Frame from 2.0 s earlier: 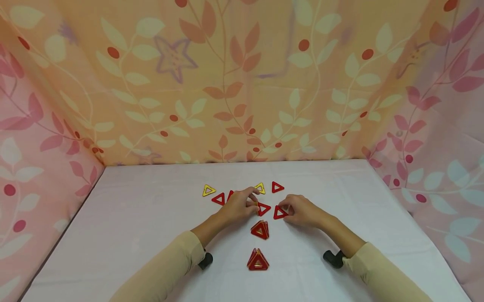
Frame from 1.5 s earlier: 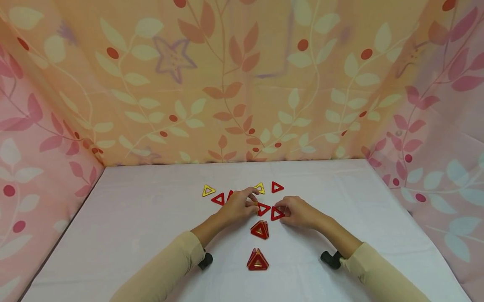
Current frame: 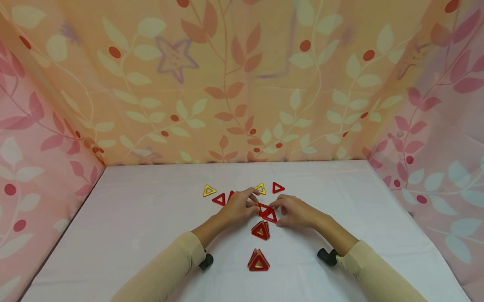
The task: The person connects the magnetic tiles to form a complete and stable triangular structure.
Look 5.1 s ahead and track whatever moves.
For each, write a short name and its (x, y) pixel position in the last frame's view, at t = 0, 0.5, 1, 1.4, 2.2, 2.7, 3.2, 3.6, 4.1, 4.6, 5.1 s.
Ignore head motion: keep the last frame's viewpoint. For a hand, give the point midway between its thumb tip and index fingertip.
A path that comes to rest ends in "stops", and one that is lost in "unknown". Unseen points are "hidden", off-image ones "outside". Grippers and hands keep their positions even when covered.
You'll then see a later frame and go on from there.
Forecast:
red and yellow two-sided triangle tile: (270, 216) (269, 215) (269, 215) (268, 213) (264, 211) stops
right hand: (271, 218) (271, 217) (271, 216) (269, 213) (264, 209) (265, 209) (265, 210) (268, 208) (277, 190) stops

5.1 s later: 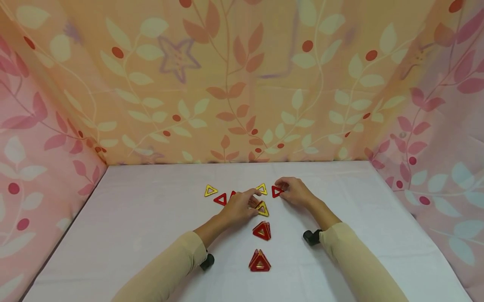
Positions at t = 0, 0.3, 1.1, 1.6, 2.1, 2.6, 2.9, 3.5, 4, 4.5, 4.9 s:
red triangle tile: (277, 191) (276, 196) (272, 204) (271, 204) (271, 207) (271, 207) (271, 207) (270, 207) (268, 207) stops
right hand: (277, 191) (276, 196) (272, 204) (271, 205) (271, 207) (271, 206) (271, 206) (270, 206) (267, 204) stops

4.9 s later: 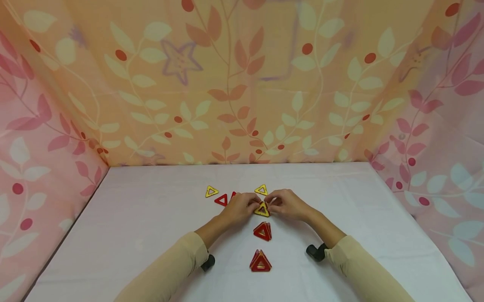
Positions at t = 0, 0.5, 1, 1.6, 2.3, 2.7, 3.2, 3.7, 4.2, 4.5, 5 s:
red and yellow two-sided triangle tile: (262, 211) (262, 211) (262, 212) (262, 211) (259, 213) (255, 216) (250, 220) stops
left hand: (261, 206) (260, 205) (259, 207) (260, 210) (256, 213) (252, 214) (247, 218) (243, 218) (234, 198) (235, 196) (238, 194)
right hand: (266, 208) (265, 208) (264, 209) (264, 210) (260, 212) (259, 213) (256, 216) (257, 213) (267, 194) (264, 191) (263, 190)

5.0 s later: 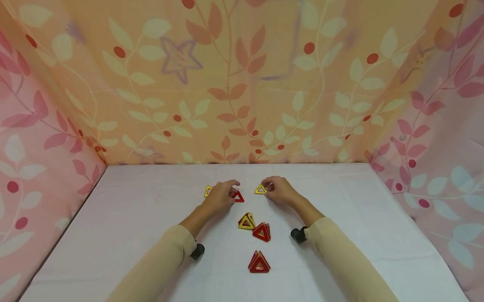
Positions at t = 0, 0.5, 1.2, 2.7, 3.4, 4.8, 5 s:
yellow triangle tile: (261, 190) (259, 194) (258, 196) (257, 196) stops
red triangle tile: (238, 197) (240, 197) (245, 198) stops
left hand: (237, 194) (238, 194) (244, 194) (248, 194) (248, 194) (225, 194) (220, 199)
right hand: (263, 191) (262, 192) (259, 197) (257, 196) (253, 196) stops

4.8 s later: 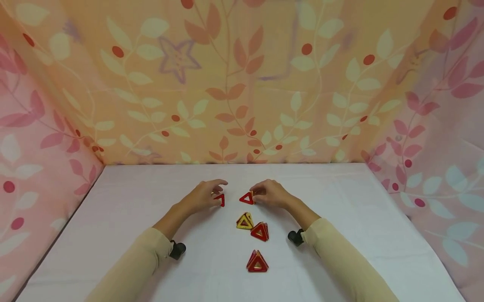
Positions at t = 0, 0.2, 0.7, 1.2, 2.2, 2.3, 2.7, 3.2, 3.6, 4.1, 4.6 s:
red triangle tile: (220, 200) (220, 200) (220, 200) (227, 197) (236, 194) (236, 195) (239, 194) (241, 194) stops
left hand: (223, 194) (218, 198) (218, 196) (224, 193) (234, 190) (234, 190) (235, 189) (236, 188) (236, 187) (238, 186) (243, 188)

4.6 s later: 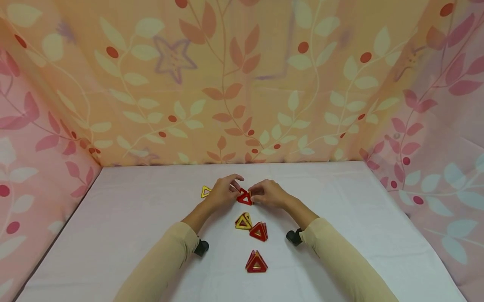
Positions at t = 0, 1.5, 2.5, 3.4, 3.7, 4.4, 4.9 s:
left hand: (241, 188) (240, 196) (243, 195) (248, 198) (248, 198) (217, 181) (198, 187)

